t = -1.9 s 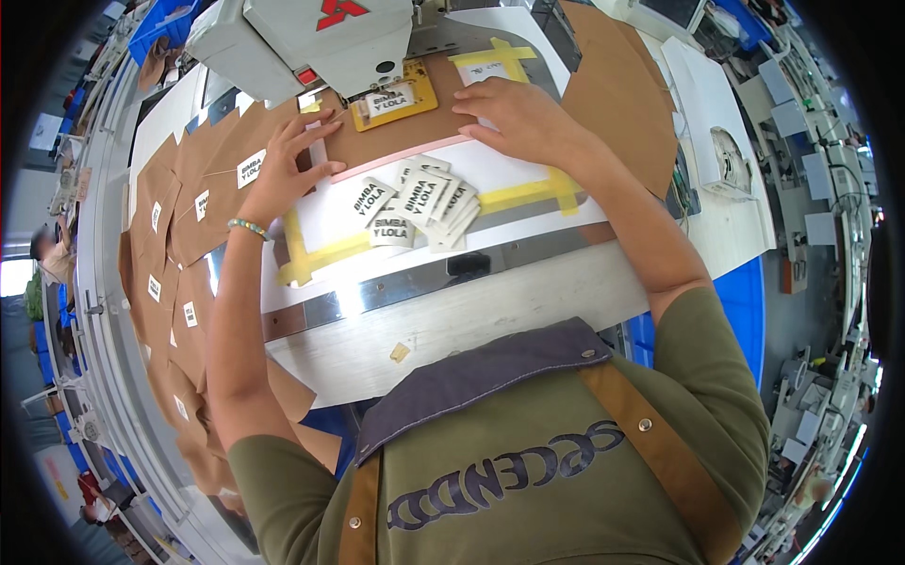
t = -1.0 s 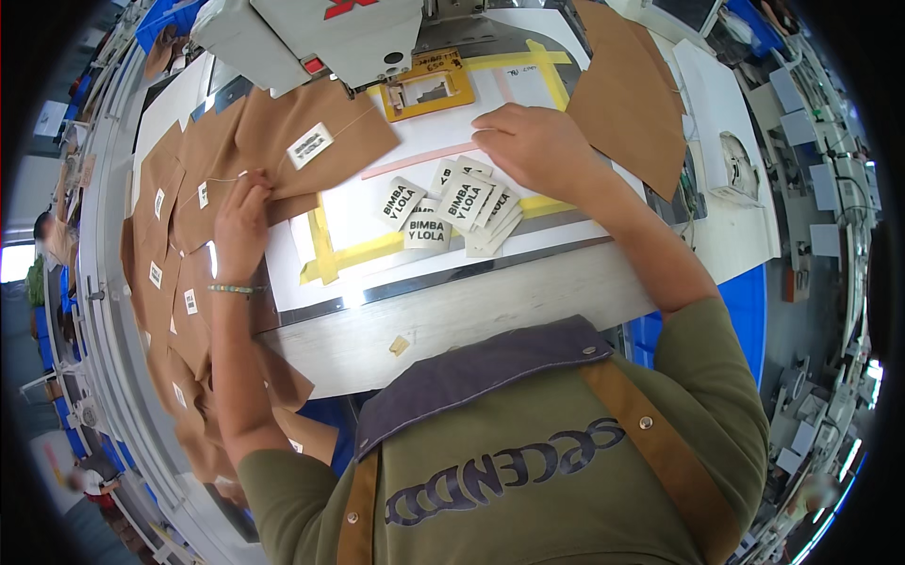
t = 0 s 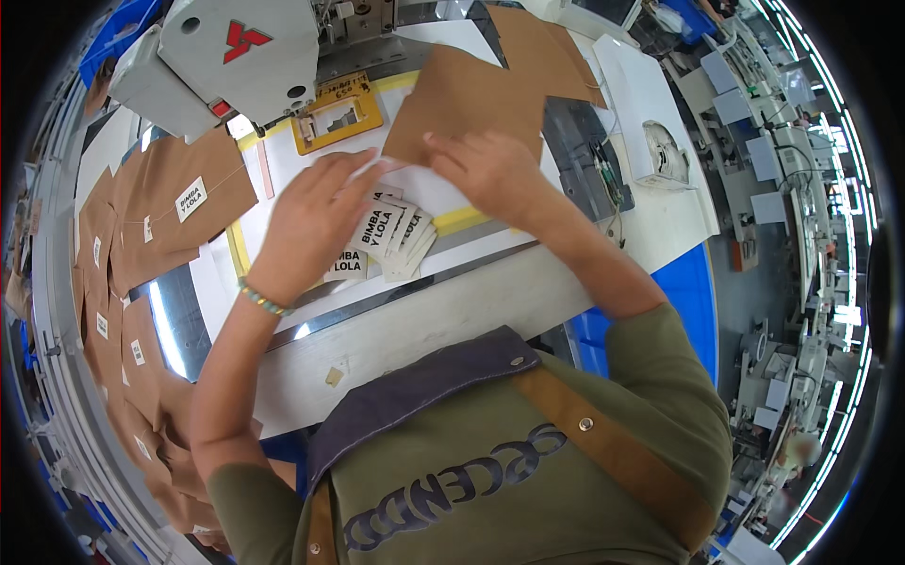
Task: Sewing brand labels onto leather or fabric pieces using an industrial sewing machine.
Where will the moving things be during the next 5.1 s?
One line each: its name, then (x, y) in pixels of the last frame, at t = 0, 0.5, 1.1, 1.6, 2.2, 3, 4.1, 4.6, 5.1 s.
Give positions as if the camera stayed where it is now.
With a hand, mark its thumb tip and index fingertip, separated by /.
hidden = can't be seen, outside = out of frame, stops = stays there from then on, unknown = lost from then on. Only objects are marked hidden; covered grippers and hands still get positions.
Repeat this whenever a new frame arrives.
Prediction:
brown fabric piece: (467, 107) (403, 110) (394, 108) (353, 131) (334, 141) (326, 146) stops
white Bimba y Lola label: (318, 232) (318, 232) (318, 232) (318, 232) (318, 232) (318, 232) (300, 278) (311, 223) (310, 188)
left hand: (357, 205)/(375, 168) (350, 190)/(363, 171) (344, 188)/(353, 171) (301, 200)/(310, 181) (292, 229)/(287, 191) (293, 230)/(290, 194) (299, 301)/(294, 256) (307, 234)/(318, 219) (297, 192)/(322, 179)
right hand: (454, 172)/(444, 163) (474, 145)/(455, 130) (479, 120)/(447, 85) (454, 127)/(415, 104) (432, 186)/(417, 145) (431, 183)/(413, 145) (425, 171)/(402, 149) (336, 210)/(312, 197) (350, 201)/(327, 194)

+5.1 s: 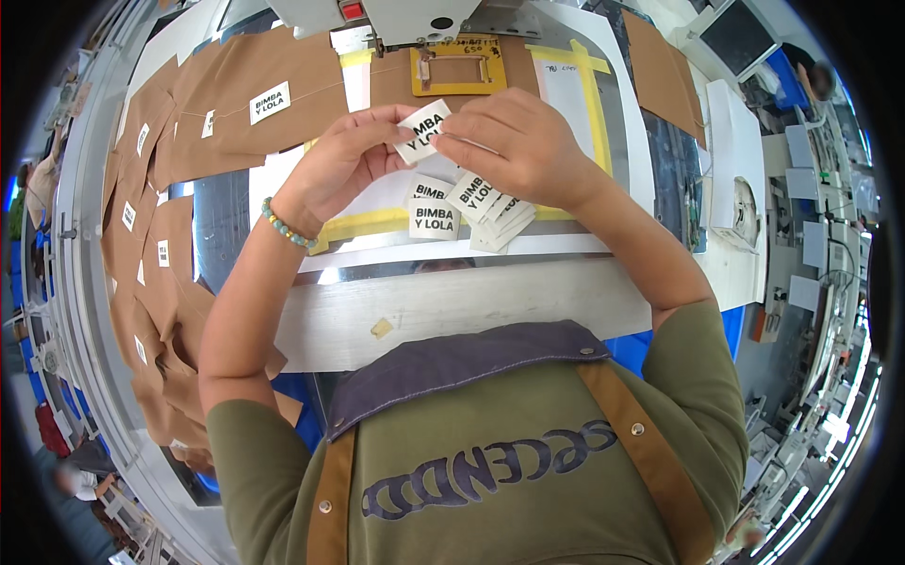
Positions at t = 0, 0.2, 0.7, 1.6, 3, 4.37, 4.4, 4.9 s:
brown fabric piece: (455, 85) (455, 85) (455, 85) (455, 85) (455, 97) (474, 79) (474, 78) (448, 92)
white Bimba y Lola label: (426, 130) (438, 106) (451, 61) (453, 69) (448, 69) (457, 53) (457, 53) (435, 67)
left hand: (402, 129)/(430, 124) (399, 113)/(426, 105) (424, 127)/(431, 93) (435, 125)/(433, 81) (403, 116)/(405, 77) (407, 112)/(409, 74) (409, 112)/(411, 73) (427, 106)/(434, 74)
right hand: (460, 157)/(441, 142) (473, 129)/(451, 115) (477, 80)/(468, 69) (485, 108)/(478, 88) (460, 103)/(451, 80) (586, 41)/(568, 27) (598, 38)/(577, 26) (615, 35)/(593, 30)

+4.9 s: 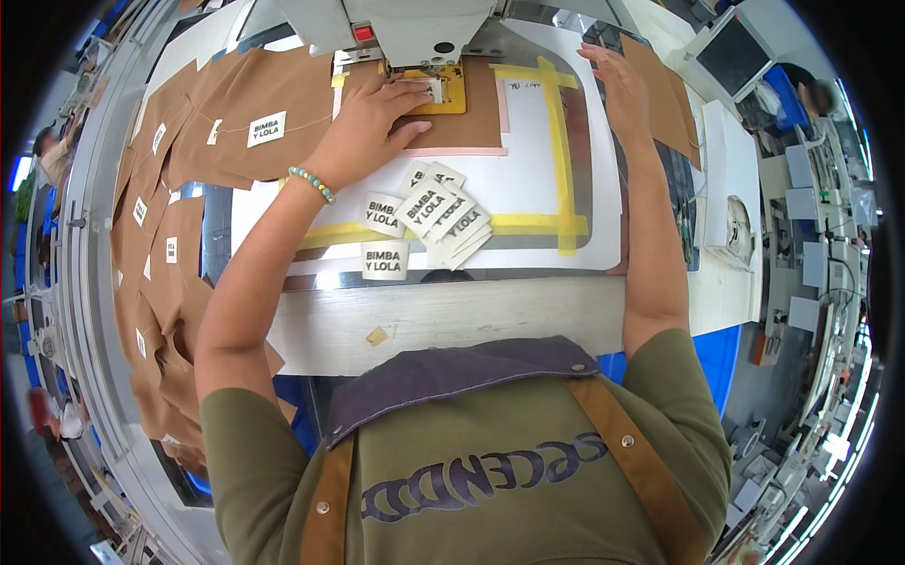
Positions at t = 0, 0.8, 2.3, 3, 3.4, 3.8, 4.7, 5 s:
brown fabric piece: (431, 116) (423, 117) (447, 112) (412, 122) (352, 125) (379, 120) (258, 124) (262, 123)
white Bimba y Lola label: (426, 90) (424, 90) (444, 94) (412, 131) (340, 142) (387, 126) (260, 127) (262, 128)
left hand: (418, 127)/(426, 97) (420, 127)/(428, 99) (388, 119)/(390, 105) (350, 169)/(355, 156) (268, 166)/(271, 157) (329, 177)/(326, 183) (209, 168)/(209, 148) (191, 150)/(187, 124)
right hand: (601, 56)/(581, 52) (587, 59)/(570, 57) (489, 143)/(501, 120) (478, 159)/(463, 151) (542, 140)/(543, 130) (528, 160)/(524, 119) (609, 126)/(609, 114) (655, 128)/(653, 122)

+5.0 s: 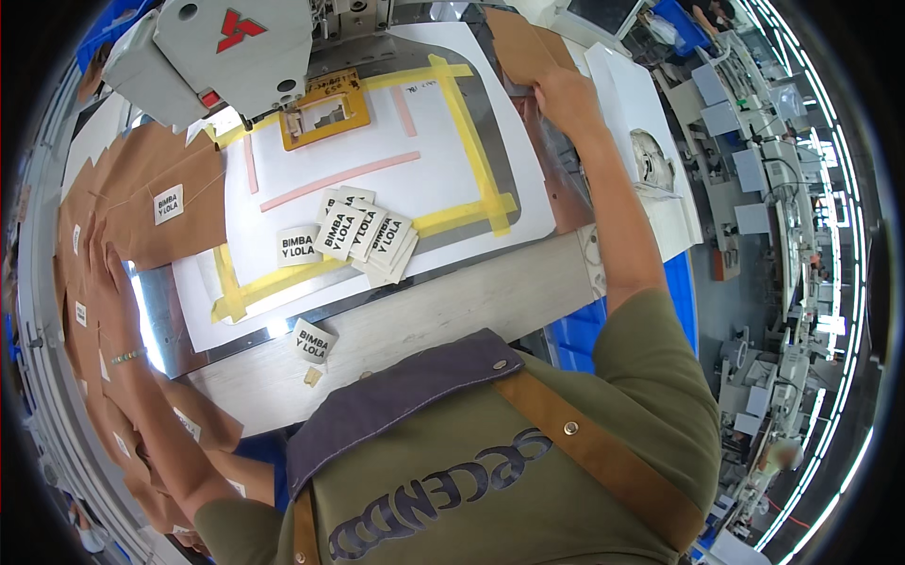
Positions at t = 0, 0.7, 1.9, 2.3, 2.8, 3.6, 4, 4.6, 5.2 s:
brown fabric piece: (532, 51) (401, 107) (340, 134) (311, 143) (315, 144) (321, 146) (319, 148) (310, 146) (309, 144)
left hand: (109, 242)/(101, 217) (349, 190)/(359, 166) (284, 192)/(289, 177) (266, 205)/(271, 174) (272, 224)/(271, 175) (271, 222)/(267, 180) (275, 224)/(270, 181) (266, 223)/(256, 180) (277, 238)/(270, 187)
right hand: (541, 89)/(538, 84) (410, 167)/(402, 162) (407, 145)/(385, 121) (405, 171)/(398, 123) (407, 182)/(393, 137) (444, 180)/(445, 171) (428, 181)/(410, 135) (423, 186)/(413, 130) (419, 185)/(399, 148)

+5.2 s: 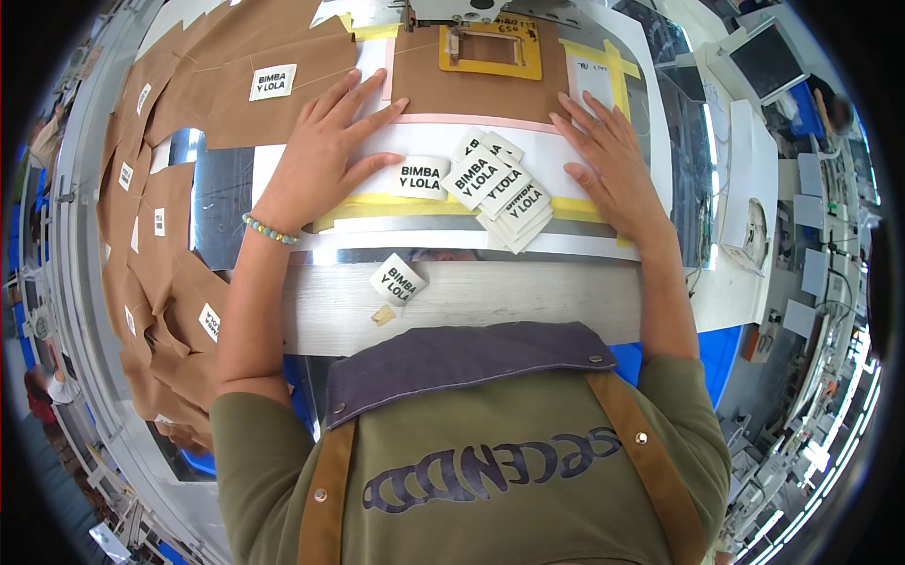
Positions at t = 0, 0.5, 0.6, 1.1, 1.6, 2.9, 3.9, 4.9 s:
brown fabric piece: (478, 76) (481, 83) (478, 102) (478, 102) (478, 102) (478, 102) (478, 102) (482, 84)
white Bimba y Lola label: (397, 280) (397, 280) (397, 280) (397, 280) (377, 201) (473, 124) (476, 55) (478, 56)
pile of white brand labels: (498, 188) (498, 188) (498, 188) (498, 188) (521, 179) (535, 176) stops
left hand: (392, 158)/(403, 102) (389, 159)/(400, 111) (381, 155)/(396, 108) (389, 288)/(412, 244) (377, 212)/(384, 200) (452, 119)/(465, 97) (465, 112)/(468, 65) (428, 104)/(435, 58)
right hand: (562, 165)/(555, 118) (563, 170)/(555, 124) (562, 170)/(555, 122) (553, 204)/(541, 147) (535, 206)/(504, 189) (500, 152)/(490, 138) (503, 78)/(494, 66) (514, 76)/(475, 62)

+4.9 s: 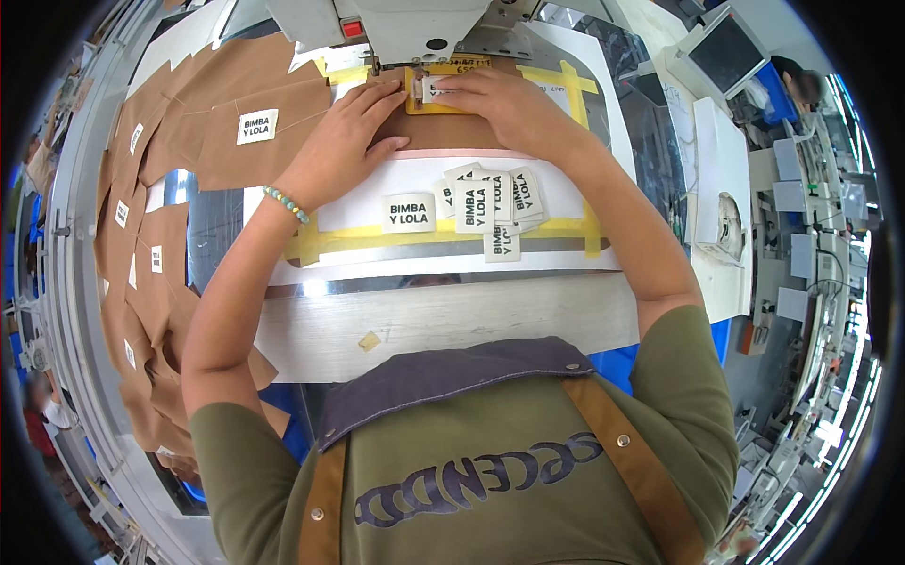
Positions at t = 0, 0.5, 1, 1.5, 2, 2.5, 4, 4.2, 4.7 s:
brown fabric piece: (444, 119) (446, 119) (449, 108) (470, 102) (476, 104) (476, 103) (478, 111) (469, 110) (456, 107)
left hand: (399, 139)/(402, 95) (392, 141)/(399, 97) (389, 138)/(394, 97) (379, 138)/(388, 94) (400, 132)/(414, 86) (432, 122)/(444, 94) (366, 132)/(369, 82) (365, 135)/(369, 85) (386, 112)/(378, 94)
right hand: (476, 106)/(440, 96) (479, 106)/(438, 96) (469, 95)/(434, 87) (514, 88)/(490, 68) (599, 77)/(590, 64) (614, 77)/(607, 65) (520, 131)/(513, 109) (513, 137)/(510, 113) (504, 152)/(519, 134)

